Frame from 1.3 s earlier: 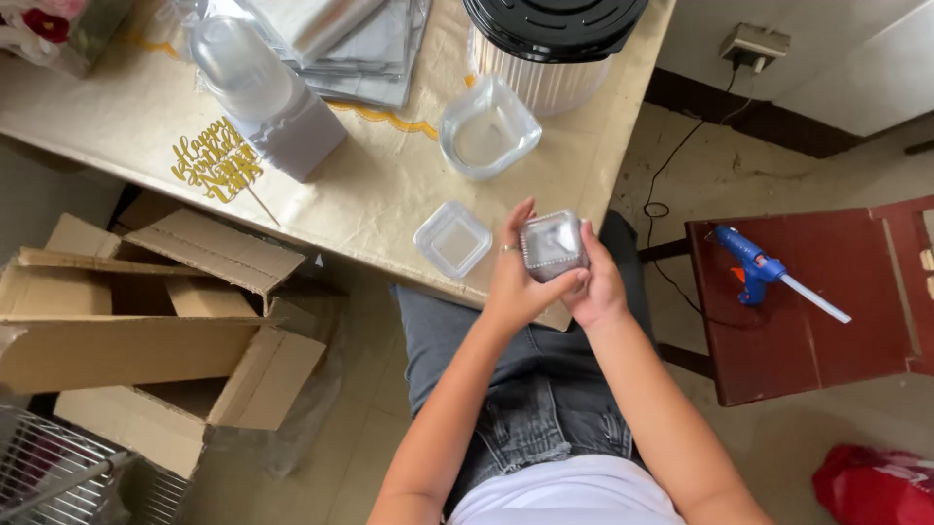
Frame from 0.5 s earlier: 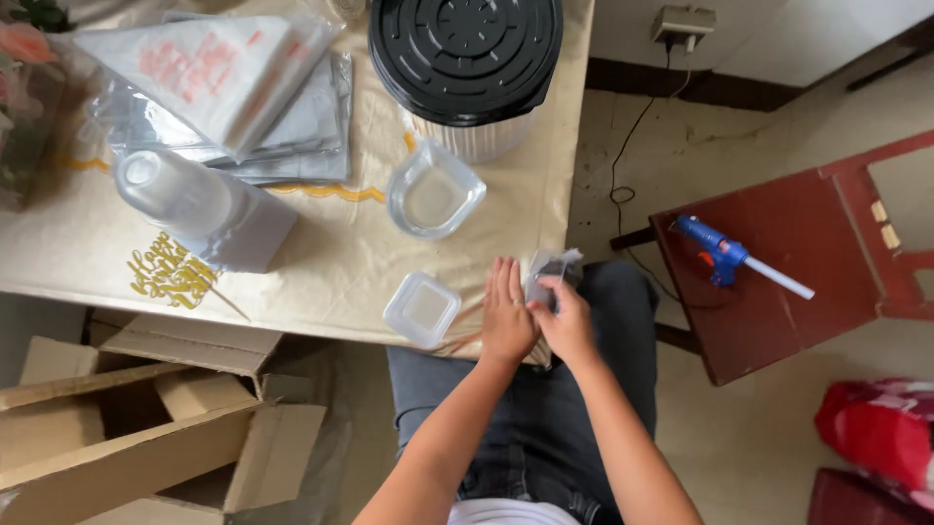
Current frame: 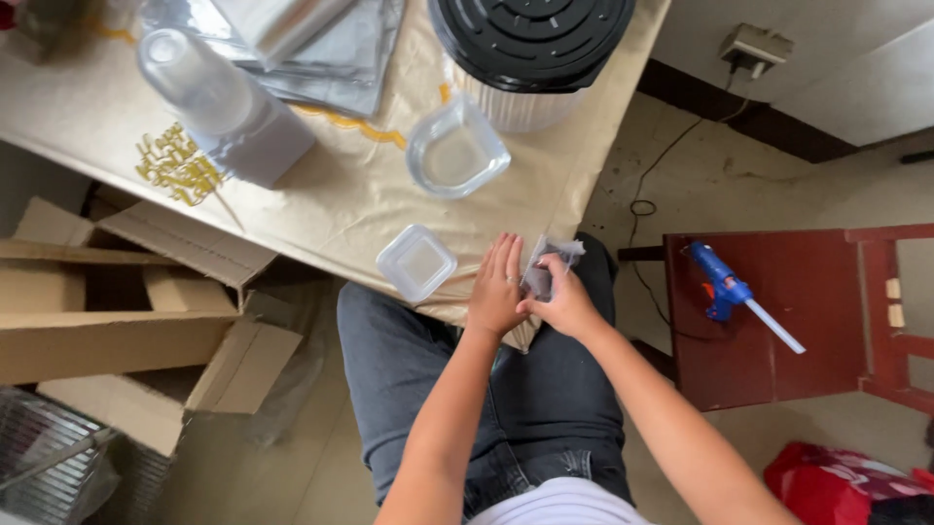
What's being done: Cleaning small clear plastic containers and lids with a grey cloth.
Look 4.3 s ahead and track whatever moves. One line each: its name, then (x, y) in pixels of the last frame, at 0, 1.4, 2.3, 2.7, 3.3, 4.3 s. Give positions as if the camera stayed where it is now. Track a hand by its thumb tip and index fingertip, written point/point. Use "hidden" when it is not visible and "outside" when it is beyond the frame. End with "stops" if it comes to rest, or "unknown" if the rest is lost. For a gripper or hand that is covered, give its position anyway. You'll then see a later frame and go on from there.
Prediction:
small clear square plastic container: (543, 268) (473, 351) (455, 373) (460, 378) (458, 334) (452, 370)
grey cloth: (550, 265) (503, 374) (495, 395) (479, 380) (499, 333) (459, 369)
left hand: (525, 285)/(516, 238) (480, 366)/(477, 311) (451, 386)/(460, 338) (464, 393)/(435, 341) (466, 344)/(436, 303) (449, 374)/(447, 329)
right hand: (516, 307)/(538, 266) (564, 324)/(480, 325) (538, 357)/(466, 369) (542, 364)/(463, 340) (516, 379)/(449, 324) (513, 355)/(436, 349)

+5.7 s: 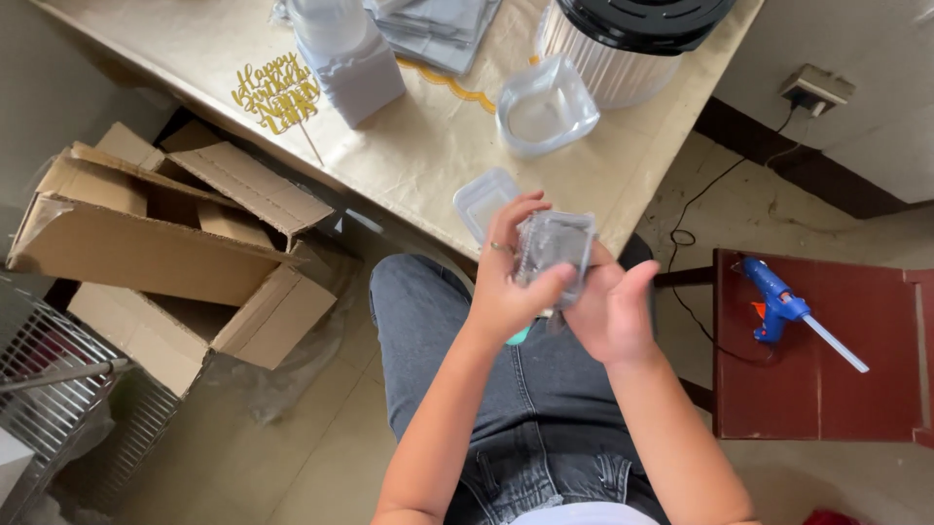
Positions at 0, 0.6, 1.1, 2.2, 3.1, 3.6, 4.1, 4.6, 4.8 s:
small clear square plastic container: (555, 255) (604, 264) (606, 279) (582, 285) (562, 265) (537, 254) (532, 257) (526, 262) (523, 263)
grey cloth: (556, 258) (598, 272) (604, 281) (580, 285) (561, 265) (539, 334) (565, 230) (540, 237) (596, 245)
left hand: (569, 272)/(542, 204) (615, 318)/(550, 212) (625, 334)/(582, 242) (602, 332)/(566, 242) (585, 300)/(546, 216) (567, 285)/(524, 207) (569, 303)/(467, 229) (536, 268)/(492, 232) (560, 308)/(415, 216)
right hand: (659, 266)/(554, 224) (713, 297)/(617, 228) (727, 294)/(607, 235) (674, 270)/(570, 238) (663, 262)/(564, 230) (590, 304)/(550, 275) (516, 337)/(500, 271) (529, 387)/(522, 291) (617, 265)/(615, 245)

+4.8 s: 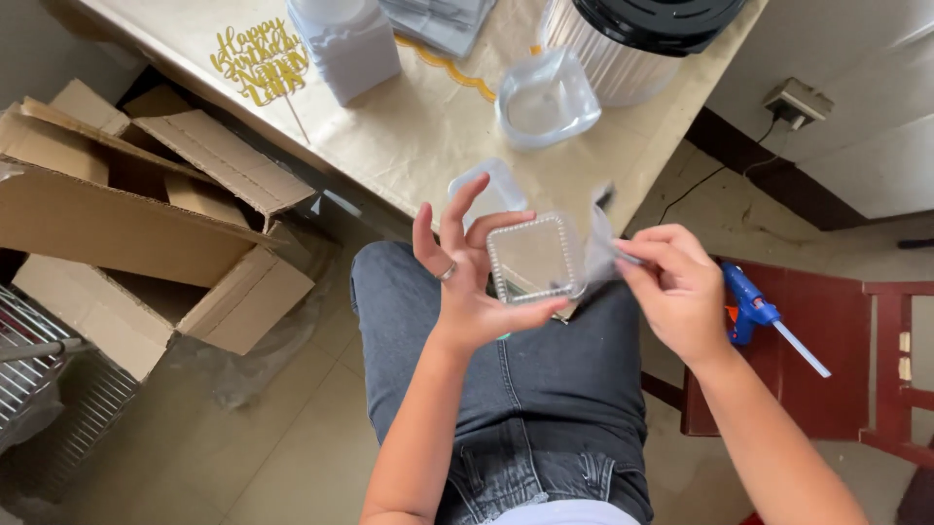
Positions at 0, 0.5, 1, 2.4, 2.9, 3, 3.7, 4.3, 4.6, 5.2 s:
small clear square plastic container: (536, 260) (552, 278) (559, 283) (521, 265) (546, 265) (550, 265) (554, 277) (558, 287) (562, 282) (563, 277)
grey cloth: (601, 245) (595, 283) (591, 269) (604, 288) (538, 288) (554, 262) (561, 258) (603, 238) (604, 234) (603, 247)
left hand: (567, 307)/(429, 204) (588, 336)/(481, 224) (596, 333)/(481, 219) (559, 308)/(425, 217) (580, 311)/(493, 210) (592, 315)/(514, 212) (583, 286)/(509, 189) (602, 318)/(519, 260) (600, 325)/(523, 258) (594, 322)/(504, 233)
right hand: (621, 267)/(620, 246) (557, 354)/(558, 272) (628, 316)/(622, 199) (631, 266)/(599, 258) (554, 287)/(560, 223) (566, 258)/(574, 190) (580, 269)/(596, 209) (601, 252)/(574, 246) (604, 249)/(576, 253) (606, 256)/(567, 250)

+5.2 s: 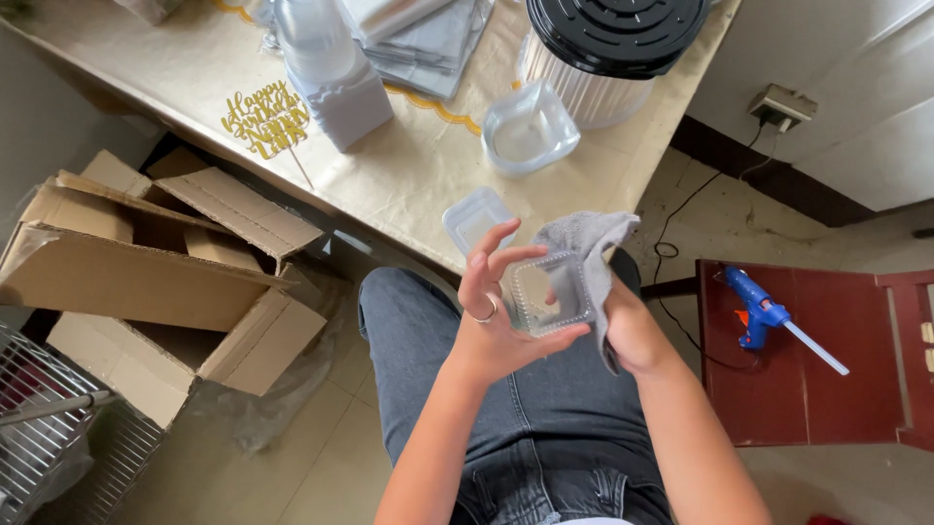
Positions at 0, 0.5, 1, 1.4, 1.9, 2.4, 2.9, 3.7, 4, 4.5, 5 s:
small clear square plastic container: (549, 292) (523, 291) (531, 294) (535, 294) (535, 297) (535, 274) (555, 264) (579, 293) (580, 254) (608, 320) (591, 278)
grey cloth: (591, 260) (563, 272) (556, 261) (587, 286) (580, 315) (658, 275) (605, 286) (606, 305) (625, 277) (629, 298) (614, 299)
left hand: (586, 332)/(486, 256) (566, 321)/(479, 265) (571, 325)/(497, 265) (572, 334)/(437, 283) (579, 348)/(428, 270) (572, 306)/(461, 269) (592, 302)/(503, 273) (589, 349)/(492, 219) (606, 330)/(525, 220) (589, 373)/(577, 245) (607, 366)/(549, 234)
right hand: (595, 268)/(558, 266) (573, 285)/(553, 254) (569, 260)/(545, 244) (623, 263)/(582, 253) (616, 289)/(567, 278) (671, 281)/(645, 254) (593, 279)/(599, 257) (617, 287)/(597, 255) (607, 285)/(623, 261) (683, 317)/(632, 242) (619, 337)/(647, 236)

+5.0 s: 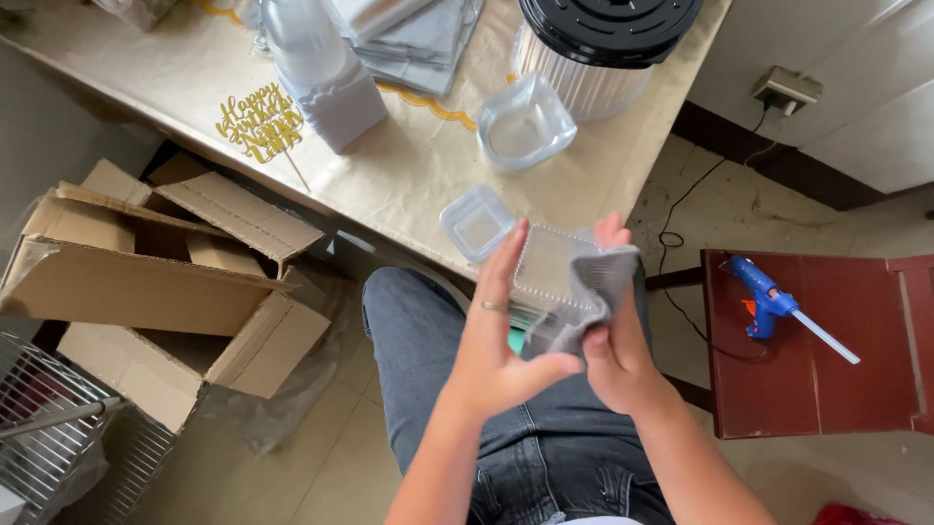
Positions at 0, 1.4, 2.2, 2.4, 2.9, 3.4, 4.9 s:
small clear square plastic container: (555, 277) (530, 295) (547, 215) (562, 214) (551, 220) stops
grey cloth: (591, 295) (604, 332) (586, 242) (588, 255) (598, 271) (596, 288) hidden
stack of small translucent square containers: (477, 222) (477, 222) (477, 222) (477, 222) (477, 227) (469, 236) (536, 326)
left hand: (585, 363)/(524, 231) (556, 344)/(516, 262) (487, 299)/(482, 280) (491, 296)/(490, 276) (495, 254)/(432, 198) (484, 262)/(439, 218) (534, 377)/(511, 290)
right hand: (596, 333)/(625, 230) (571, 285)/(565, 296) (588, 242)/(596, 213) (603, 240)/(610, 219) (579, 255)/(597, 245) (615, 261)/(610, 228) (551, 380)/(552, 259)

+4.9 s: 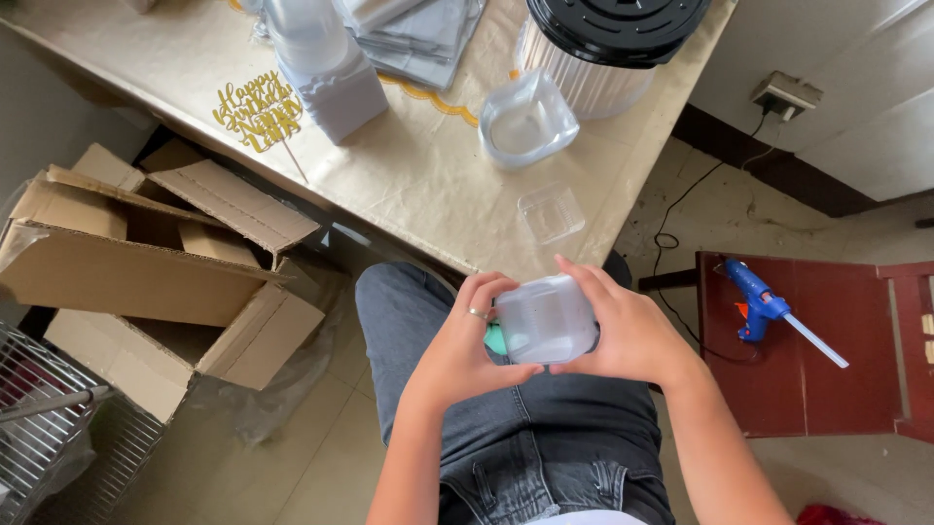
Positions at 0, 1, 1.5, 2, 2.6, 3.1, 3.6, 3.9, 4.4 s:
stack of small translucent square containers: (544, 319) (540, 311) (534, 310) (526, 328) (515, 334) (505, 346) (501, 350) (501, 351) (513, 347)
left hand: (539, 372)/(517, 284) (508, 292)/(501, 279) (503, 294)/(497, 279) (496, 311)/(484, 297) (491, 317)/(476, 303) (483, 324)/(463, 317) (486, 326)/(475, 315) (485, 327)/(478, 312) (483, 333)/(472, 323)
right hand: (555, 376)/(560, 255) (549, 354)/(543, 264) (544, 354)/(535, 266) (542, 365)/(526, 278) (535, 371)/(522, 283) (518, 388)/(497, 294) (513, 401)/(500, 300) (511, 392)/(504, 305) (534, 379)/(526, 298)

